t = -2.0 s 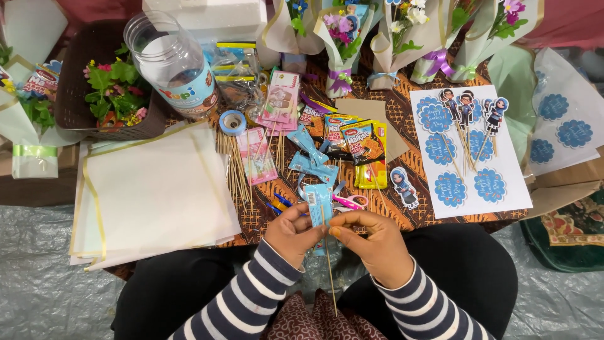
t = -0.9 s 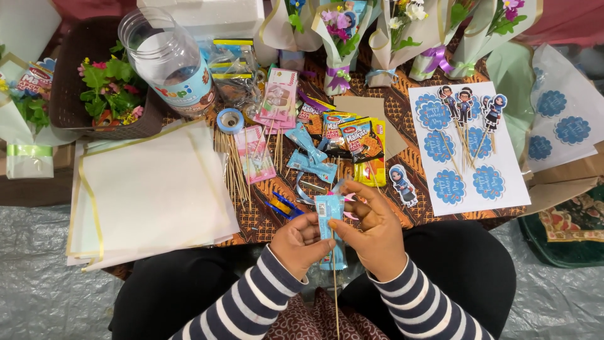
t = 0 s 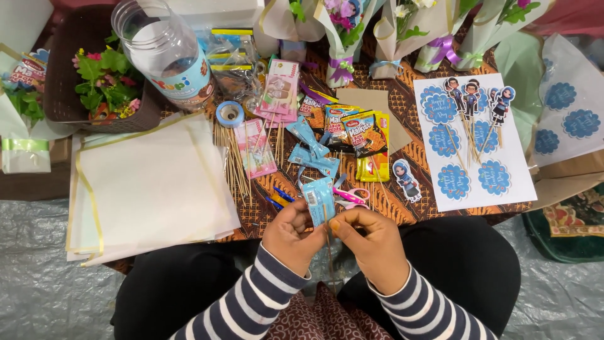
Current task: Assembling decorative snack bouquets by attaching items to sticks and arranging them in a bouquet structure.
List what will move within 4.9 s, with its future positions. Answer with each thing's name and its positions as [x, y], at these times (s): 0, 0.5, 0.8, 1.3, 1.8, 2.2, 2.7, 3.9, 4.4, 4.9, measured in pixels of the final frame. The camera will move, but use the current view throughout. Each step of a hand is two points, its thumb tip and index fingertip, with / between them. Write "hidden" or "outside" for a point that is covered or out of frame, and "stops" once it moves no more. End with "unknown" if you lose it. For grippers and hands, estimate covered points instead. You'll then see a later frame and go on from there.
blue snack packet on a wooden skewer: [320, 204] [320, 204] [319, 204] [320, 205] [320, 207] [315, 210] [315, 211] [304, 200] stops
left hand: [324, 229]/[311, 200] [325, 231]/[319, 202] [324, 231]/[316, 202] [324, 232]/[310, 202] [324, 234]/[314, 203] [322, 230]/[313, 204] [323, 226]/[308, 206] [309, 207]/[299, 212] [309, 209]/[302, 208] [311, 201]/[302, 216]
right hand: [335, 228]/[332, 228] [334, 226]/[331, 225] [334, 225]/[331, 224] [332, 224]/[332, 227] [331, 225]/[334, 230] [326, 228]/[331, 235] [326, 231]/[328, 235] [328, 236]/[341, 223] [327, 233]/[345, 224] [316, 226]/[342, 224]

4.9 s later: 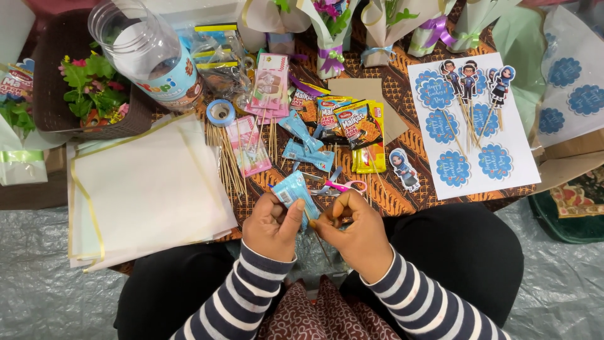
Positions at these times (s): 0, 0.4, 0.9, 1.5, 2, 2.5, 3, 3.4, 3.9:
blue snack packet on a wooden skewer: [297, 197] [300, 202] [300, 202] [308, 200] [320, 209] [324, 211] [303, 200] [306, 204] [306, 205]
left hand: [304, 198]/[295, 213] [304, 198]/[299, 208] [307, 199]/[301, 209] [321, 214]/[306, 204] [322, 236]/[320, 215] [322, 234]/[322, 216] [307, 214]/[300, 196] [314, 221]/[303, 199] [315, 221]/[303, 199]
right hand: [312, 222]/[337, 219] [309, 232]/[318, 198] [312, 231]/[316, 201] [318, 225]/[320, 205] [330, 229]/[325, 196] [331, 228]/[329, 213] [320, 232]/[315, 197] [322, 234]/[316, 205] [317, 235]/[317, 205]

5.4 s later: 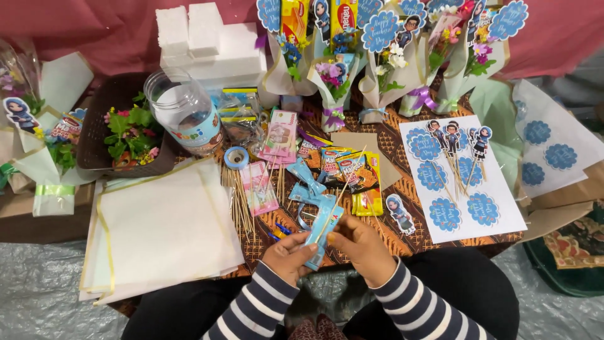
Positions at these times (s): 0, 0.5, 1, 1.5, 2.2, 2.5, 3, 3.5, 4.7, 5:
blue snack packet on a wooden skewer: [323, 231] [321, 237] [284, 205] [295, 208] [295, 206] [296, 206] [307, 225] [320, 228] stops
left hand: [311, 250]/[313, 235] [315, 257]/[313, 243] [290, 216]/[286, 207] [300, 219]/[294, 211] [299, 218]/[294, 211] [301, 217]/[296, 210] [308, 234]/[301, 225] [320, 248]/[312, 236] [325, 253]/[316, 233] [325, 254]/[316, 233]
right hand: [331, 238]/[328, 230] [320, 247]/[321, 238] [313, 246]/[308, 240] [306, 251]/[305, 252] [319, 255]/[313, 252] [315, 259]/[313, 258] [338, 237]/[333, 234] [333, 239]/[325, 240] [327, 243]/[327, 237] [327, 244]/[327, 237]

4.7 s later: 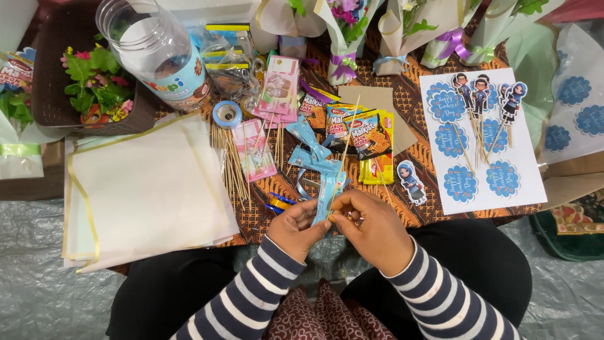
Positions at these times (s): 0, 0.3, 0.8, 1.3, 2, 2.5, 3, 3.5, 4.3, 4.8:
blue snack packet on a wooden skewer: [327, 198] [328, 199] [325, 195] [324, 192] [294, 172] [303, 174] [305, 175] [306, 175] [330, 195] [332, 200]
left hand: [330, 225]/[321, 201] [330, 226]/[320, 201] [322, 215]/[317, 198] [325, 213]/[324, 200] [287, 181]/[290, 173] [299, 181]/[300, 172] [299, 183]/[300, 174] [302, 182]/[301, 173] [326, 208]/[324, 187] [329, 219]/[327, 194]
right hand: [334, 216]/[334, 210] [334, 217]/[335, 210] [332, 212]/[347, 198] [328, 215]/[341, 193] [311, 211]/[311, 202] [313, 210]/[309, 211] [314, 219]/[320, 209] [317, 216]/[323, 210] [348, 206]/[347, 188] [343, 206]/[353, 199]

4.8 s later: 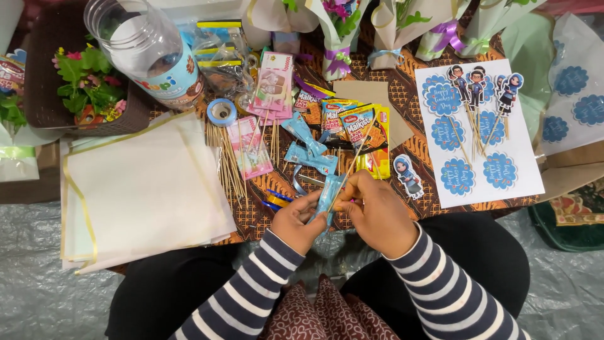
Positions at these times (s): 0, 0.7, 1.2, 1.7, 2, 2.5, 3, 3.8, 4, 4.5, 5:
blue snack packet on a wooden skewer: [328, 197] [327, 197] [327, 198] [324, 199] [325, 196] [321, 191] [320, 194] [285, 205] [265, 194] [274, 166] [269, 162]
left hand: [326, 216]/[323, 191] [326, 215]/[322, 189] [327, 216]/[323, 191] [324, 216]/[320, 191] [326, 213]/[318, 194] [320, 207]/[317, 196] [316, 211]/[316, 203] [293, 227]/[295, 225] [275, 220]/[279, 215] [284, 206]/[280, 187] [277, 197]/[282, 190]
right hand: [340, 204]/[349, 196] [339, 207]/[347, 197] [340, 204]/[348, 195] [338, 206]/[347, 195] [337, 205]/[348, 194] [331, 210]/[339, 166] [325, 212]/[326, 173] [362, 190]/[335, 210] [327, 259]/[314, 250] [304, 229]/[294, 225] [299, 229]/[292, 223]

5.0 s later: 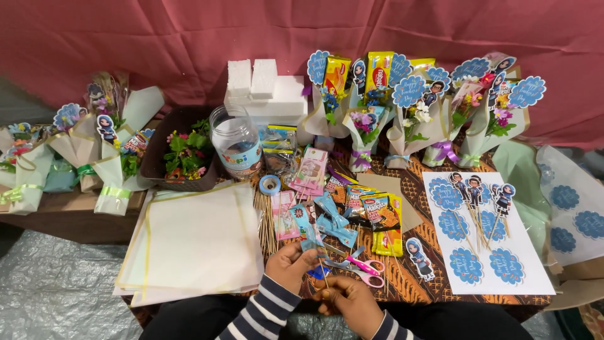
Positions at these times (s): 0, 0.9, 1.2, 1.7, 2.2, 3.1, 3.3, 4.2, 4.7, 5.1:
blue snack packet on a wooden skewer: [308, 229] [291, 243] [352, 191] [338, 186] stops
light blue Yupi snack packet: [330, 209] [330, 209] [330, 209] [330, 209] [330, 209] [317, 262] [321, 269] [339, 317] [357, 310] [340, 279]
left hand: [314, 253]/[317, 250] [263, 221]/[275, 215] [264, 221]/[273, 214] [271, 229]/[276, 220] [270, 232]/[276, 221] [318, 268]/[313, 251] [312, 257]/[317, 264] [335, 328]/[332, 318] [337, 315]/[333, 311] [346, 302]/[341, 283]
right hand: [325, 291]/[319, 285] [338, 296]/[337, 297] [360, 253]/[358, 251] [356, 232]/[359, 231] [357, 219]/[362, 210] [324, 290]/[334, 257] [330, 298]/[327, 292] [355, 297]/[356, 288] [349, 308]/[351, 289] [345, 294]/[351, 286]

